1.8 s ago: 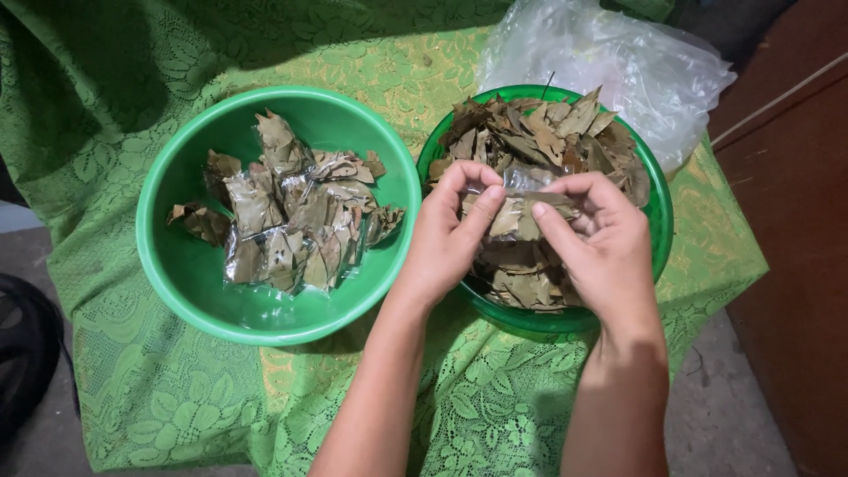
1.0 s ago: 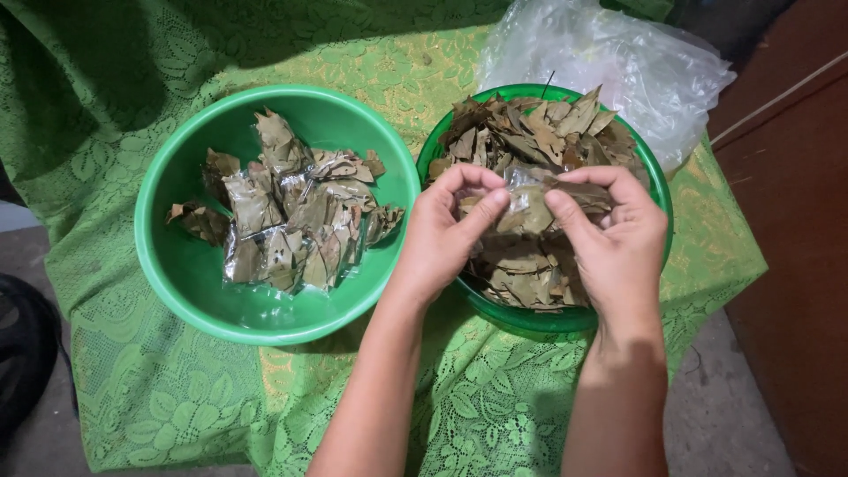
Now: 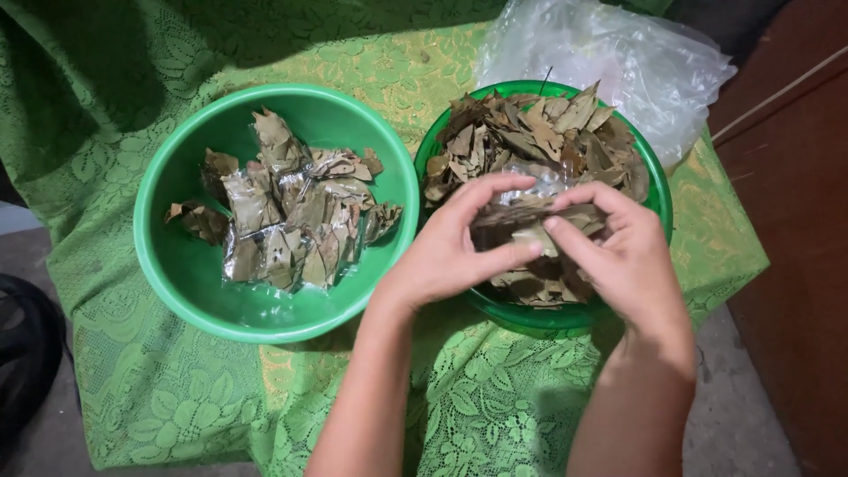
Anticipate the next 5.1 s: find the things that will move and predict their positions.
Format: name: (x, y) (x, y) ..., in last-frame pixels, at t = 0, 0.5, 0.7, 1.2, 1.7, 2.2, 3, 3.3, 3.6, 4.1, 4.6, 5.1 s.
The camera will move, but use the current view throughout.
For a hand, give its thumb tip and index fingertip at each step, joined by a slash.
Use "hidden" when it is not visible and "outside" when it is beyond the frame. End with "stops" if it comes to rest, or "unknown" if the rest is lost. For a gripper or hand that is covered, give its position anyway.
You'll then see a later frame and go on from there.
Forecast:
small clear plastic packet: (506, 225) (515, 193) (523, 198) (507, 219) (505, 229) (505, 215) (510, 217) (508, 216) (501, 217) (498, 227) stops
bunch of dried bay leaves: (556, 223) (578, 222) (606, 200) (563, 224) (540, 229) (565, 208) (543, 210) (537, 210) (514, 217) (510, 231) (503, 234) (508, 241)
left hand: (537, 255)/(533, 182) (483, 172)/(493, 195) (496, 180)/(506, 203) (498, 181)/(510, 199) (541, 268)/(541, 188) (494, 245)/(501, 198) (498, 244)/(503, 199) (502, 240)/(505, 199) (497, 235)/(502, 199) (491, 241)/(503, 206) (487, 235)/(497, 208) (493, 231)/(500, 208)
right hand: (554, 230)/(550, 211) (574, 217)/(579, 189) (610, 187)/(627, 165) (569, 216)/(564, 181) (549, 213)/(527, 194) (573, 197)/(572, 166) (528, 206)/(528, 178) (521, 205)/(535, 189) (516, 206)/(517, 201) (510, 222)/(517, 222) (509, 230)/(512, 218) (510, 226)/(503, 218)

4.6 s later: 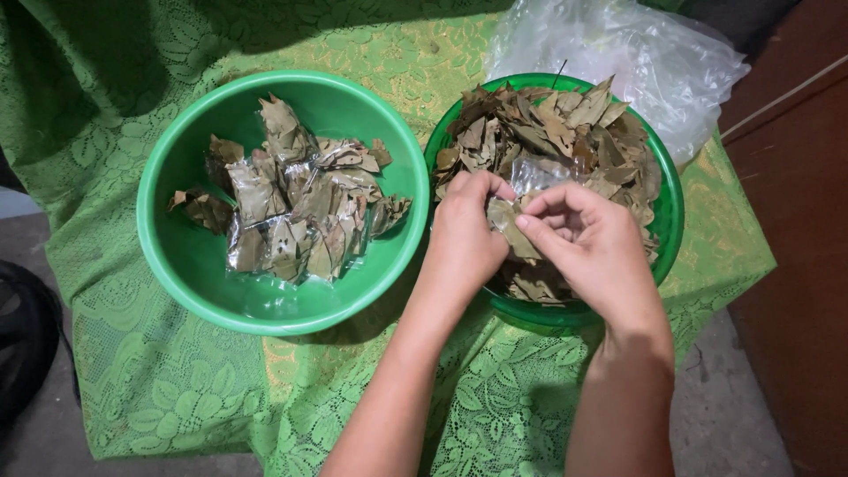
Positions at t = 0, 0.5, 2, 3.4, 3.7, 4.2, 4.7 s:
small clear plastic packet: (504, 223) (506, 223) (516, 217) (510, 200) (516, 192) (505, 189) (539, 185)
left hand: (498, 230)/(510, 202) (504, 226)/(512, 203) (537, 228)/(523, 163) (528, 221)/(517, 155) (524, 201)/(503, 169) (529, 182)/(510, 159) (503, 159)/(526, 157)
right hand: (523, 225)/(526, 213) (524, 221)/(517, 212) (525, 209)/(530, 189) (539, 206)/(554, 183) (548, 183)/(564, 171) (548, 163)/(539, 171) (576, 162)/(579, 167)

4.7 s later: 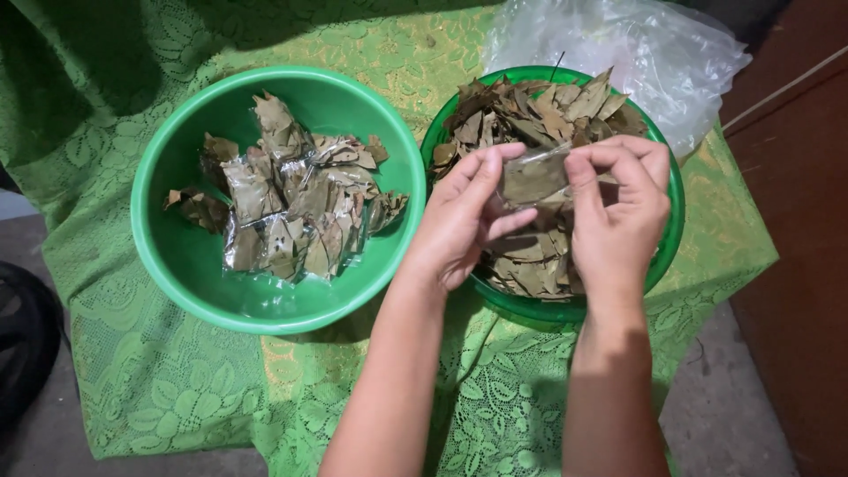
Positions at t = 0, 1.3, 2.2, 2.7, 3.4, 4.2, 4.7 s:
small clear plastic packet: (534, 178) (483, 165) (509, 188) (505, 197) (506, 193) (493, 190) (489, 193)
pale dried bay leaf: hidden hidden (567, 180) (538, 194) (550, 178) (518, 194) (508, 206)
left hand: (497, 152)/(521, 149) (516, 188)/(483, 137) (514, 221)/(516, 168) (509, 230)/(517, 179) (501, 223)/(511, 174) (492, 197)/(493, 175) (504, 191)/(491, 177)
right hand: (572, 153)/(575, 159) (535, 217)/(530, 192) (570, 175)/(582, 140) (543, 187)/(551, 162) (568, 162)/(588, 162) (539, 177)/(544, 167) (526, 190)/(537, 188)

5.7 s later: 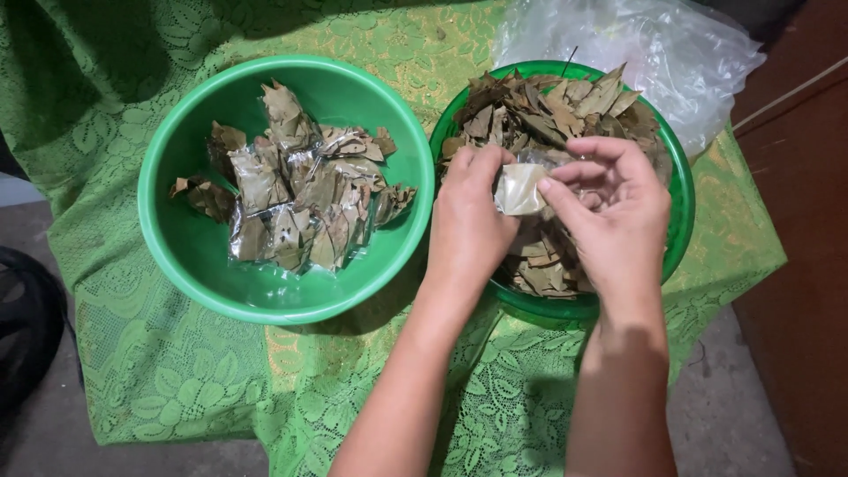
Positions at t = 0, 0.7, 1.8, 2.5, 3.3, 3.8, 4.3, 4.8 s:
small clear plastic packet: (519, 187) (528, 183) (526, 186) (537, 182) (532, 179) (526, 183) (524, 186) (530, 180)
pale dried bay leaf: (525, 188) (544, 186) hidden hidden hidden hidden hidden hidden
left hand: (500, 207)/(511, 168) (519, 195)/(520, 143) (527, 208)/(529, 148) (512, 184)/(526, 147) (523, 189)/(516, 153) (537, 205)/(535, 165) (549, 208)/(556, 172) (527, 164)/(536, 153)
right hand: (541, 183)/(573, 146) (563, 181)/(584, 161) (543, 197)/(556, 177) (551, 191)/(548, 166) (562, 187)/(546, 162) (548, 197)/(557, 178) (538, 190)/(567, 189) (595, 165)/(584, 165)

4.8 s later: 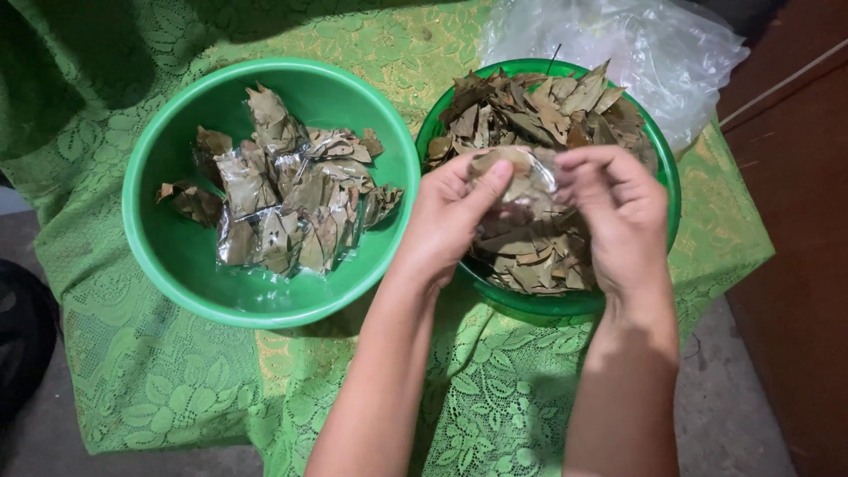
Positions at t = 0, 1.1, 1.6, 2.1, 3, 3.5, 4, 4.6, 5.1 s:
small clear plastic packet: (514, 178) (427, 122) (480, 150) (502, 162) (511, 171) (519, 186) (515, 189) (507, 205) (341, 190)
olive dried bay leaf: hidden (512, 244) (583, 166) (585, 153) (549, 175) (550, 182) hidden hidden hidden
left hand: (510, 162)/(520, 151) (425, 136)/(399, 92) (476, 157)/(463, 116) (494, 165)/(489, 128) (510, 178)/(508, 141) (537, 204)/(543, 162) (541, 223)/(544, 158) (527, 222)/(523, 216) (349, 204)/(326, 172)
right hand: (578, 161)/(567, 162) (509, 269)/(503, 223) (593, 176)/(599, 130) (590, 158)/(611, 139) (553, 183)/(570, 161) (530, 184)/(577, 160) (530, 194)/(548, 181) (546, 196)/(554, 159) (613, 170)/(620, 156)

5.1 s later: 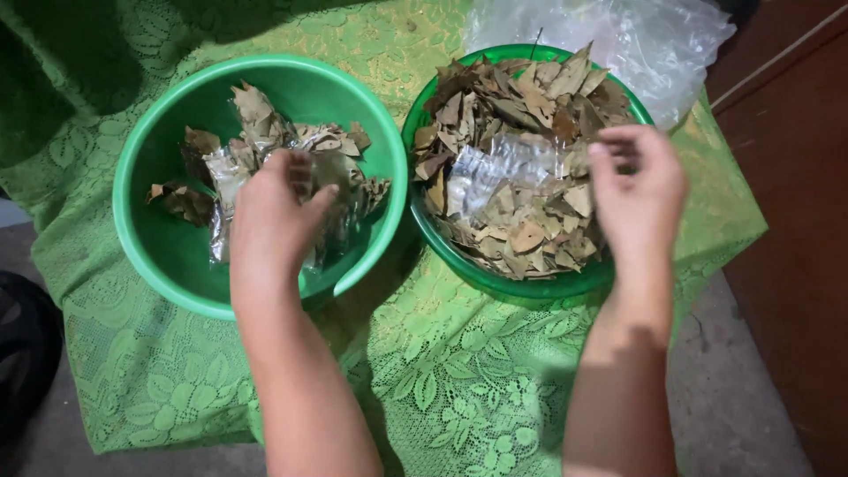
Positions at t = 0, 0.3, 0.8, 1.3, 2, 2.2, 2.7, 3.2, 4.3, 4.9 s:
small clear plastic packet: (522, 159) (493, 164) (497, 158) (522, 157) (531, 169) (522, 163) (509, 154) (518, 154) (509, 153) (504, 158)
left hand: (335, 197)/(311, 166) (366, 164)/(337, 130) (483, 170)/(488, 145) (525, 162)/(509, 127) (519, 145)/(521, 155) (511, 138)/(512, 154) (493, 130)/(498, 163) (477, 124)/(485, 160) (477, 128)/(486, 123) (479, 130)/(498, 125)
right hand: (596, 151)/(603, 137) (494, 171)/(503, 150) (507, 167)/(509, 119) (536, 136)/(543, 132) (594, 118)/(537, 152) (533, 131)/(529, 123) (549, 115)/(513, 139) (630, 118)/(543, 134) (544, 142)/(530, 137) (513, 166)/(490, 157)

